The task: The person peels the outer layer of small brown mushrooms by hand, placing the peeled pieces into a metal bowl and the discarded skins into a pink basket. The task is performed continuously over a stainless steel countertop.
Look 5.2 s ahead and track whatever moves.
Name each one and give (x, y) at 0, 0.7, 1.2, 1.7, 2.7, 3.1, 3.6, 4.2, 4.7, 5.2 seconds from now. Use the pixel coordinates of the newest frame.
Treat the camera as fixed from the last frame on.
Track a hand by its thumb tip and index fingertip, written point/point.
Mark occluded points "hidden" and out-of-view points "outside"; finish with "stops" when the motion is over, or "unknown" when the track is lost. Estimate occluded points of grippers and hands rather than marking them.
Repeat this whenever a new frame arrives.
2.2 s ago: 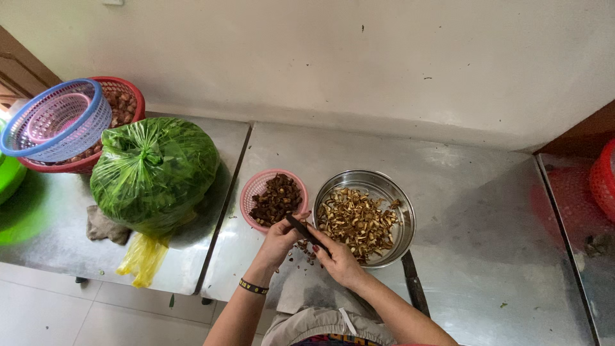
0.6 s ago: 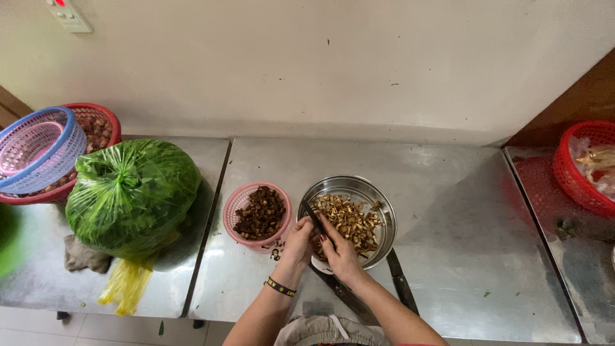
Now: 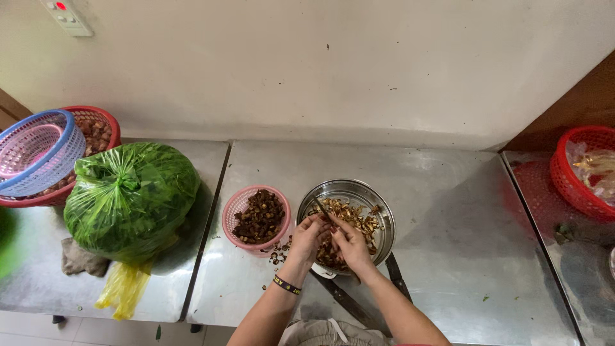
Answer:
right hand: (334, 231)/(330, 213) (343, 224)/(340, 206) (336, 230)/(327, 217) (348, 222)/(342, 209) (342, 228)/(332, 221) (337, 239)/(329, 217) (333, 234)/(328, 218) (336, 241)/(329, 219) (333, 235)/(328, 218) (342, 232)/(334, 219)

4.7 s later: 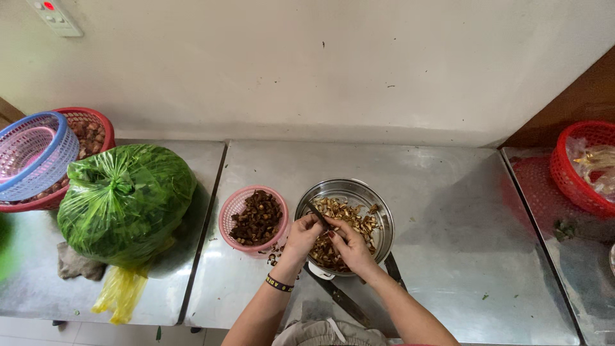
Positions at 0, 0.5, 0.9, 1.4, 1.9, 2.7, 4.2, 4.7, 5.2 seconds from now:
small dark-bladed knife: (329, 227) (339, 232) (348, 228) (335, 232) (331, 230) (332, 229) (340, 238) (356, 236) (346, 237)
left hand: (322, 223)/(327, 221) (325, 222)/(328, 218) (319, 222)/(319, 216) (319, 219)/(321, 212) (324, 219)/(322, 211) (321, 221)/(318, 209) (330, 227)/(321, 207) (311, 218)/(310, 214) (282, 215)/(284, 214)
right hand: (332, 234)/(327, 218) (341, 231)/(332, 218) (352, 225)/(342, 213) (336, 239)/(334, 216) (331, 241)/(331, 218) (332, 235)/(332, 217) (340, 231)/(335, 220) (356, 229)/(352, 215) (346, 232)/(341, 217)

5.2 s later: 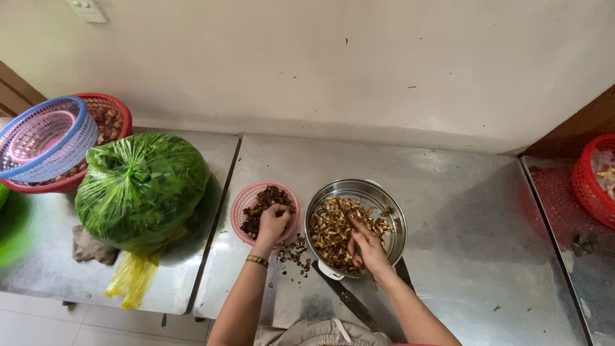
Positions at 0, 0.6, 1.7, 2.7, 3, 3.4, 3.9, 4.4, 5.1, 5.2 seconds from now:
small dark-bladed knife: (356, 237) (338, 238) (315, 247) (337, 232) (353, 230) (343, 232) (360, 235) (345, 230) stops
small brown mushroom piece: (289, 210) (322, 220) (292, 235) (328, 225) (336, 223) (332, 222) stops
left hand: (292, 212)/(294, 210) (323, 218)/(323, 217) (287, 238)/(288, 229) (331, 225)/(335, 222) (334, 222)/(335, 221) (336, 224)/(340, 222) (334, 218)/(336, 216) (337, 222)/(341, 220) stops
right hand: (355, 233)/(351, 217) (339, 235)/(332, 215) (318, 250)/(312, 231) (339, 242)/(339, 221) (355, 231)/(350, 218) (345, 244)/(344, 221) (358, 230)/(357, 212) (346, 234)/(343, 219) (347, 242)/(345, 218) (348, 242)/(347, 219)

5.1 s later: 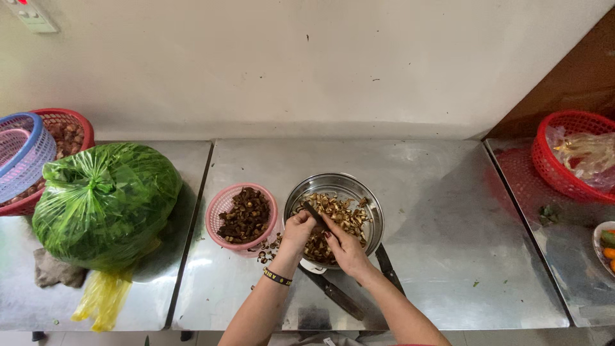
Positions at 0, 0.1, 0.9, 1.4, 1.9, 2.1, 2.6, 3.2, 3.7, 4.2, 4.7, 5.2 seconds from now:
small dark-bladed knife: (326, 228) (326, 227) (336, 233) (325, 228) (335, 236) (337, 236) (339, 231) (342, 231) (345, 229) (337, 236) (289, 247) (281, 252)
small brown mushroom piece: (311, 216) (312, 216) (315, 219) (315, 220) (321, 222) (326, 222) (323, 220) (327, 217) hidden hidden hidden hidden
small brown mushroom piece: hidden hidden hidden hidden hidden hidden hidden hidden hidden (266, 209) (275, 241) (265, 251)
left hand: (317, 214)/(323, 213) (317, 216)/(323, 215) (314, 219)/(318, 216) (317, 222)/(321, 222) (323, 222)/(325, 221) (325, 222)/(328, 220) (326, 220)/(326, 220) (329, 215)/(329, 215) (299, 213)/(297, 207) (266, 212)/(270, 205) (276, 238)/(278, 236) (275, 252)/(268, 249)
right hand: (329, 238)/(325, 214) (330, 238)/(327, 215) (334, 228)/(329, 209) (328, 235)/(324, 220) (336, 229)/(328, 223) (338, 227)/(330, 220) (345, 226)/(332, 229) (346, 225)/(337, 229) (349, 228)/(340, 220) (345, 237)/(330, 230) (291, 258)/(289, 232) (287, 261)/(281, 244)

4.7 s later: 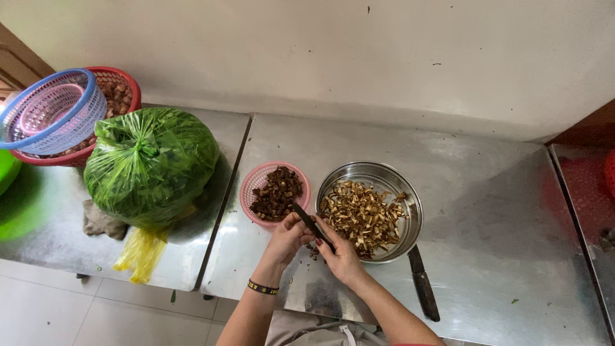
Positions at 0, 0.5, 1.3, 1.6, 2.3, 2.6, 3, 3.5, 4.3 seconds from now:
small dark-bladed knife: (316, 231) (308, 235) (316, 238) (323, 228) (344, 221) (361, 211) (351, 211) (360, 212) (347, 213)
small brown mushroom piece: (303, 223) (293, 232) (306, 227) (315, 222) (332, 212) (335, 206) (340, 206) stops
left hand: (304, 220)/(306, 218) (303, 234)/(296, 230) (304, 230)/(303, 223) (311, 223)/(318, 217) (335, 213)/(335, 209) (334, 209)/(334, 206) (338, 208)/(335, 207) (341, 208)/(337, 206) (339, 207)/(342, 202)
right hand: (318, 242)/(318, 216) (313, 244)/(308, 227) (321, 244)/(313, 226) (332, 241)/(326, 220) (343, 231)/(346, 207) (358, 221)/(358, 201) (353, 224)/(351, 207) (358, 218)/(357, 201) (350, 223)/(348, 205)

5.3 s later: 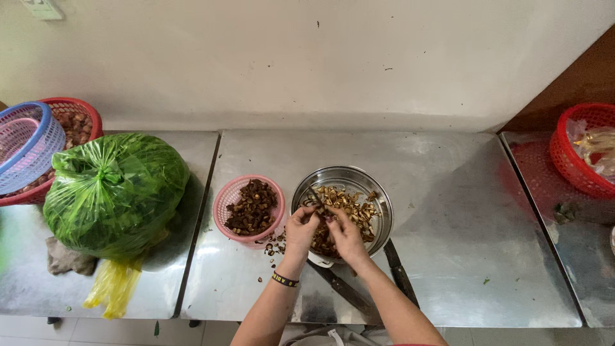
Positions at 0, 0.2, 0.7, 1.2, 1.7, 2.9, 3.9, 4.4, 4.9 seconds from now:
small dark-bladed knife: (329, 215) (344, 216) (323, 218) (346, 218) (329, 222) (327, 225) (333, 223) (325, 223) (337, 215)
right hand: (331, 223)/(328, 209) (340, 217)/(341, 198) (325, 223)/(322, 210) (344, 214)/(342, 199) (330, 229)/(329, 204) (330, 231)/(325, 209) (331, 223)/(325, 209) (325, 229)/(322, 212) (337, 220)/(334, 199)

